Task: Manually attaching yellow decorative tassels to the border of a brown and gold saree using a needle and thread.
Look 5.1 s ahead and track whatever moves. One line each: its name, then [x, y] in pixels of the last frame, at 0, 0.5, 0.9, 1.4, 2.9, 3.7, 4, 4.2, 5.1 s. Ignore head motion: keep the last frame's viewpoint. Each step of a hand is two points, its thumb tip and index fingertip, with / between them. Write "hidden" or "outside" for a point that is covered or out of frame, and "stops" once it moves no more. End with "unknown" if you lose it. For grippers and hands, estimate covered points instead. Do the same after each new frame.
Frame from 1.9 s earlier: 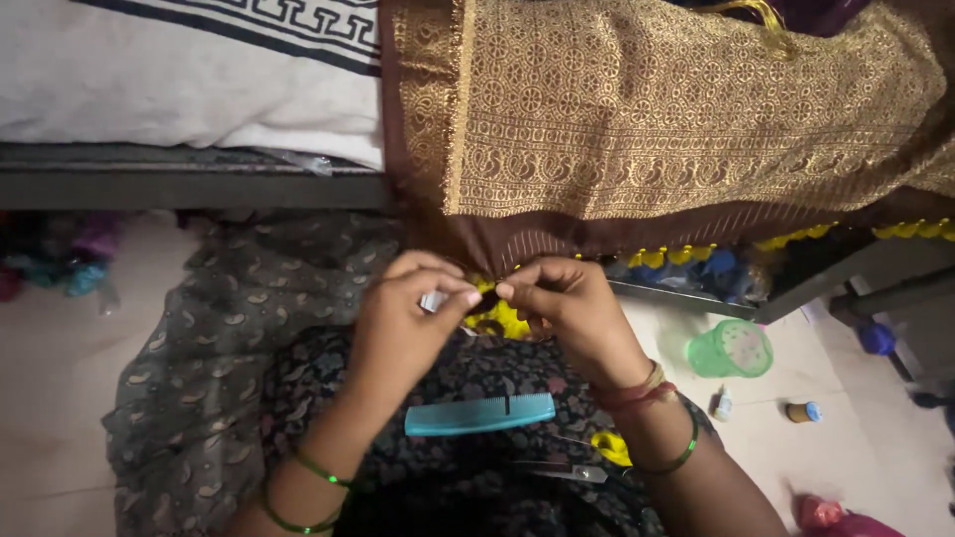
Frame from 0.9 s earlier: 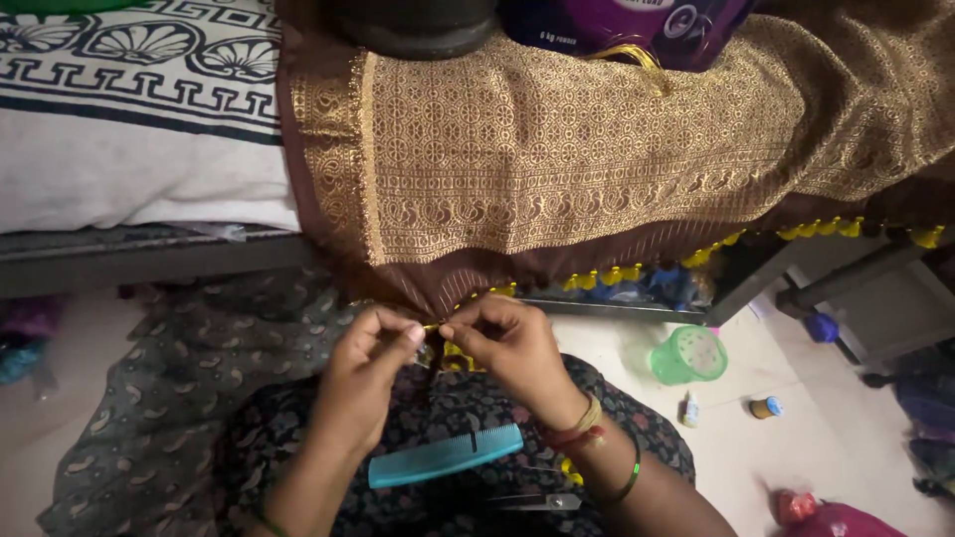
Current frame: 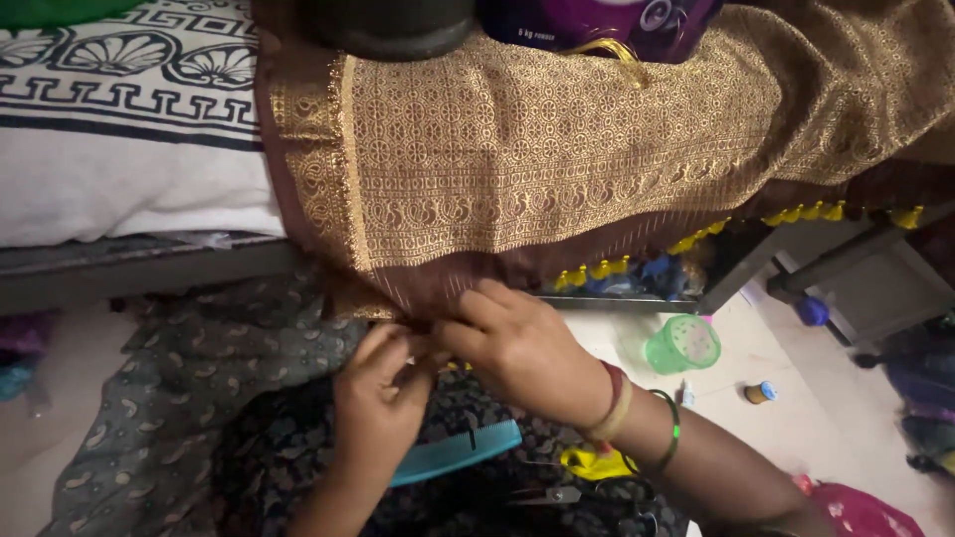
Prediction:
needle with brown thread: hidden hidden hidden hidden [428, 355] [426, 362] [425, 364] [425, 366] [449, 372]
left hand: [433, 356]/[429, 346] [414, 343]/[413, 341] [423, 356]/[423, 356] [422, 354]/[420, 357] [405, 339]/[411, 326] [435, 332]/[435, 321] [418, 331]/[417, 331] [409, 337]/[412, 334] [414, 325]/[410, 325]
right hand: [467, 354]/[452, 338] [442, 360]/[414, 327] [447, 366]/[438, 347] [460, 353]/[460, 338] [461, 336]/[453, 322] [474, 342]/[464, 324] [445, 334]/[434, 307] [442, 349]/[416, 320] [478, 320]/[484, 319]

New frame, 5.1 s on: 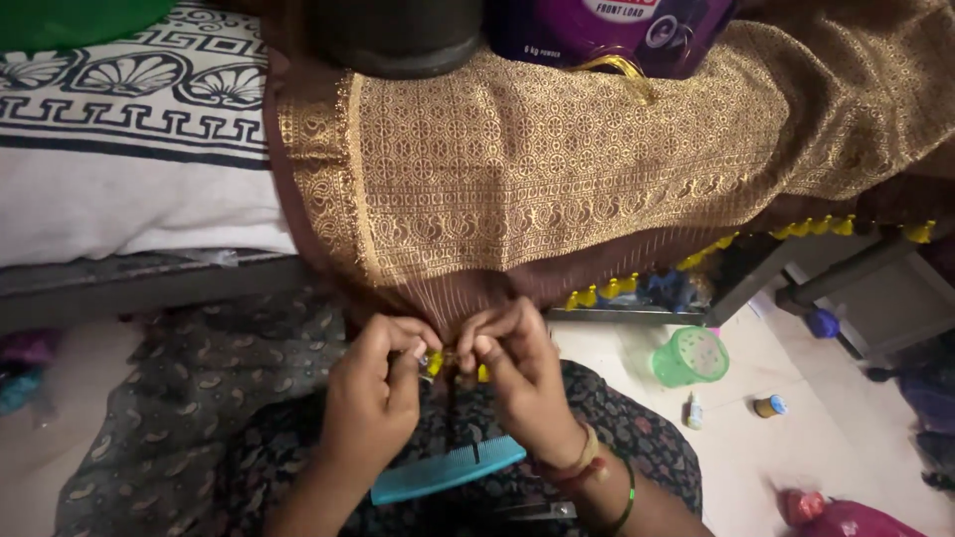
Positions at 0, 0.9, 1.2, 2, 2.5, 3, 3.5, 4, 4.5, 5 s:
brown and gold saree: [561, 179] [575, 173] [575, 173] [575, 173] [556, 186] [556, 176] [567, 163] [567, 160] [543, 179] [543, 179]
black-handled scissors: [558, 510] [558, 510] [558, 510] [551, 485] [543, 457] [554, 448] [573, 400] [511, 365] [532, 426] [550, 507]
needle with brown thread: [451, 394] [437, 360] hidden hidden [436, 355] [409, 343] [429, 338] [429, 341] [412, 414] [376, 461]
gold thread strand: [448, 355] [438, 389] [445, 398] [426, 396] [424, 342] hidden hidden hidden hidden hidden
left hand: [416, 346]/[412, 346] [430, 377]/[428, 370] [437, 362]/[435, 359] [430, 342]/[426, 339] [411, 356]/[413, 353] [398, 324]/[394, 311] [437, 315]/[446, 316] [434, 329]/[449, 332] [396, 400]/[407, 404] [331, 487]/[352, 483]
right hand: [480, 341]/[486, 340] outside/[594, 527] outside unknown

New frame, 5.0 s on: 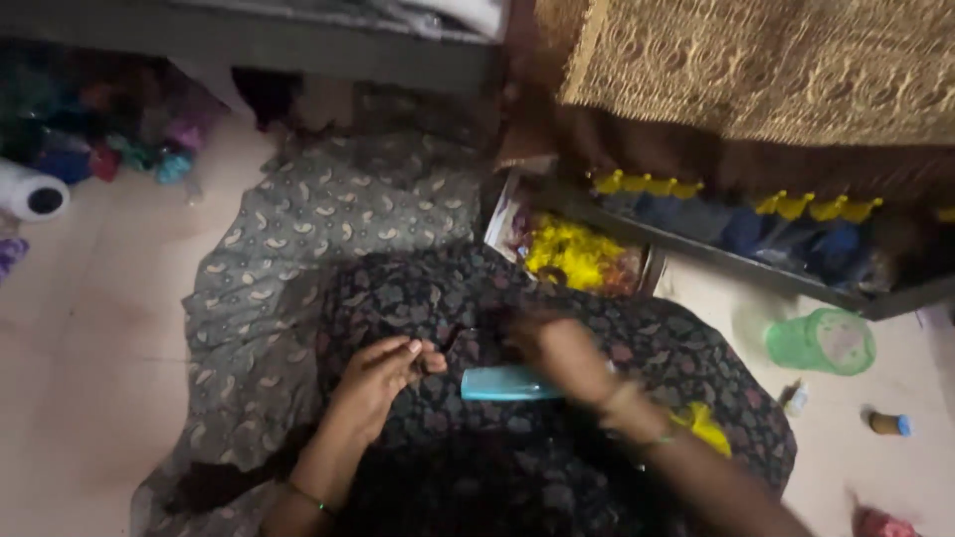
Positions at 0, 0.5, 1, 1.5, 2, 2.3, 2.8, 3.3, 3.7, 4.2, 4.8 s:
brown and gold saree: [746, 75] [746, 75] [746, 75] [746, 75] [746, 75] [776, 70] [776, 68] [780, 68] [787, 66] [791, 68] [858, 68]
needle with brown thread: [455, 340] [518, 321] [646, 270] [646, 293] [630, 275] [576, 257] [562, 261] [573, 289] [579, 292] [582, 289] [634, 228]
left hand: [409, 349]/[428, 352] [508, 289]/[526, 299] [548, 288]/[543, 273] [635, 319]/[628, 302] [557, 225]/[546, 208] [582, 223]/[572, 233] [547, 237]/[545, 195] [549, 248]/[558, 216] [555, 247]/[568, 214] [555, 244]/[565, 238] [577, 227]/[581, 188]
right hand: [517, 350]/[512, 341] [524, 326]/[514, 302] [683, 269]/[698, 256] [674, 290]/[678, 287] [701, 290]/[705, 286] [568, 315]/[581, 294] [569, 264]/[557, 257] [581, 267]/[566, 261] [582, 266]/[562, 262] [569, 264]/[564, 254] [627, 227]/[639, 207]

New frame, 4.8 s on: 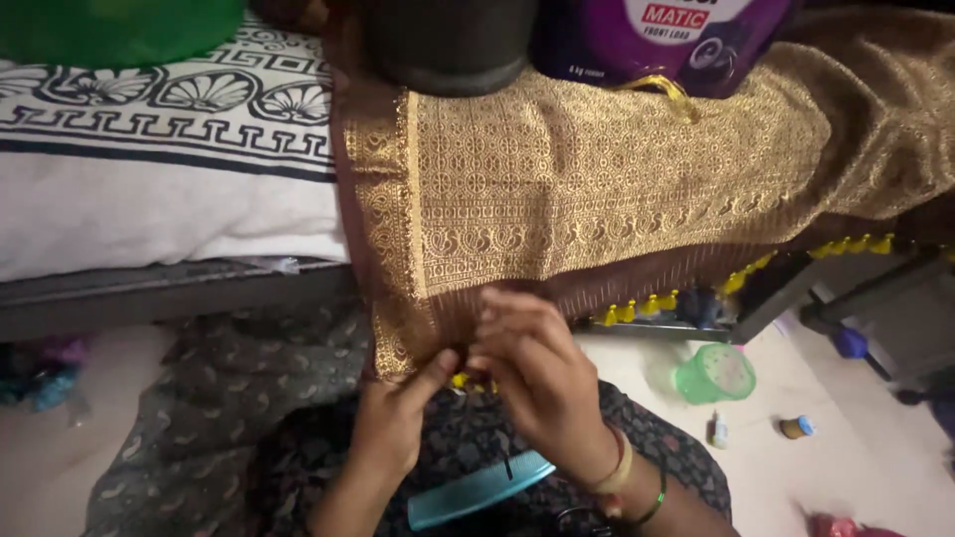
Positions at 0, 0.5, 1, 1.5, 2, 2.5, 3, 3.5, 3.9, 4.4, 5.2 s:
brown and gold saree: [604, 194] [587, 191] [568, 170] [574, 190] [581, 195] [553, 226] [559, 199] [574, 190] [573, 184] [570, 190] [559, 200]
blue plastic comb: [480, 489] [480, 489] [480, 489] [480, 489] [480, 489] [482, 491] [534, 366] [538, 373] [530, 372] [529, 353] [436, 530]
needle with brown thread: [477, 358] [472, 325] [482, 295] [450, 398] [453, 383] [430, 391] [432, 379] [434, 367] [433, 369] [426, 414] [437, 387]
left hand: [452, 355]/[447, 321] [440, 345]/[458, 330] [435, 343]/[448, 327] [451, 370]/[465, 366] [435, 361]/[434, 348] [444, 351]/[445, 333] [447, 348]/[451, 353] [448, 342]/[451, 345] [448, 338]/[450, 340] [446, 342]/[448, 348] [442, 365]/[456, 370]
right hand: [474, 357]/[474, 343] [513, 290]/[522, 288] [557, 226]/[577, 220] [496, 455]/[484, 456] [464, 343]/[454, 352] [504, 507]/[482, 488] [527, 393]/[487, 367] [509, 401]/[482, 389] [514, 390]/[479, 374] [504, 389]/[481, 370] [464, 536]/[447, 499]

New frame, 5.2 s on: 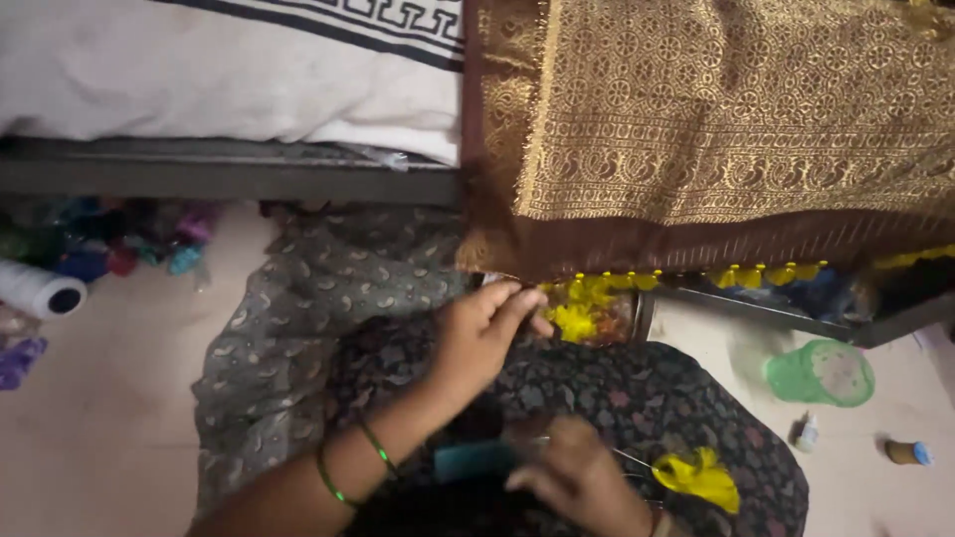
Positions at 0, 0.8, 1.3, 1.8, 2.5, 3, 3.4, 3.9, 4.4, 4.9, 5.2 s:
brown and gold saree: [716, 134] [747, 147] [749, 150] [756, 145] [740, 140] [754, 146] [758, 148] [759, 149] [743, 140] [739, 135] [713, 122]
blue plastic comb: [500, 456] [522, 431] stops
needle with brown thread: [525, 321] [542, 344] hidden hidden [532, 328] [535, 336] [555, 337] [551, 339] [546, 350] [541, 361] [538, 367]
gold thread strand: hidden hidden hidden hidden hidden hidden [589, 342] [565, 336] [534, 345] [507, 352] [514, 351]
left hand: [536, 299]/[548, 307] [538, 318]/[547, 323] [530, 301]/[535, 303] [535, 301]/[536, 302] [530, 293]/[540, 301] [543, 298]/[549, 306] [549, 299]/[560, 306] [561, 302]/[566, 302] [508, 280]/[521, 280] [539, 303]/[551, 311] [536, 313]/[546, 313]
right hand: [525, 469]/[514, 431] [557, 329]/[543, 323] outside outside [835, 275]/[859, 242] [644, 361]/[629, 326] [604, 393]/[594, 371] [582, 358]/[583, 345] [809, 405]/[792, 408] [605, 370]/[599, 334] [542, 386]/[517, 322]

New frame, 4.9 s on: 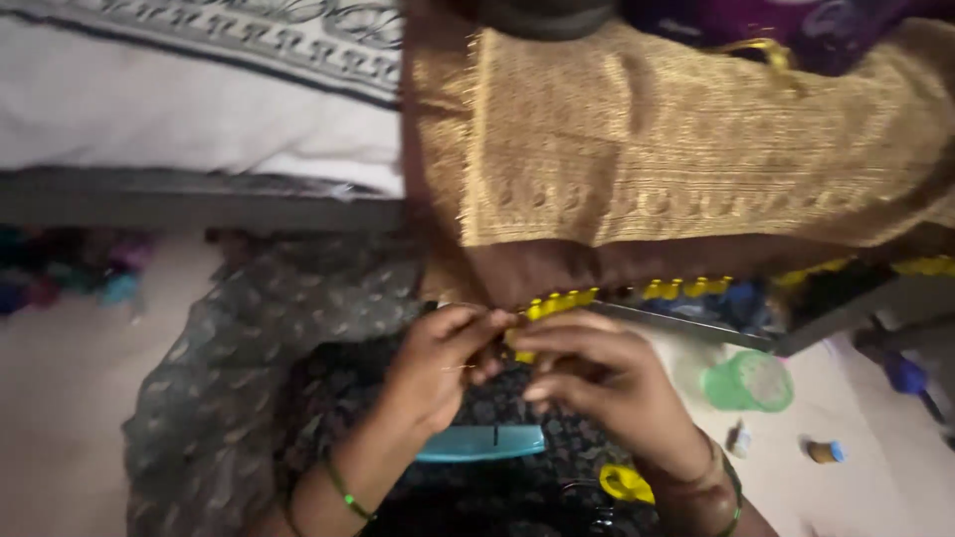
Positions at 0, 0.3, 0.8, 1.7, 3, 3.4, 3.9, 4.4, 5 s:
brown and gold saree: [657, 161] [633, 150] [641, 159] [682, 162] [694, 173] [683, 163] [681, 166] [676, 157] [674, 161]
gold thread strand: [460, 367] [467, 365] [486, 379] [418, 286] [446, 293] [420, 295] [489, 328] [446, 283] [495, 318]
left hand: [489, 317]/[501, 325] [486, 327]/[496, 327] [489, 316]/[502, 324] [470, 332]/[478, 332] [461, 332]/[458, 321] [457, 325]/[451, 318] [481, 325]/[481, 318] [477, 319]/[472, 308] [491, 325]/[477, 318]
right hand: [548, 377]/[541, 343] [491, 396]/[464, 336] [544, 407]/[538, 355] [469, 324]/[431, 296] [486, 349]/[455, 326] [458, 311]/[451, 300] [538, 355]/[511, 339] [487, 307]/[486, 291] [507, 307]/[500, 312]

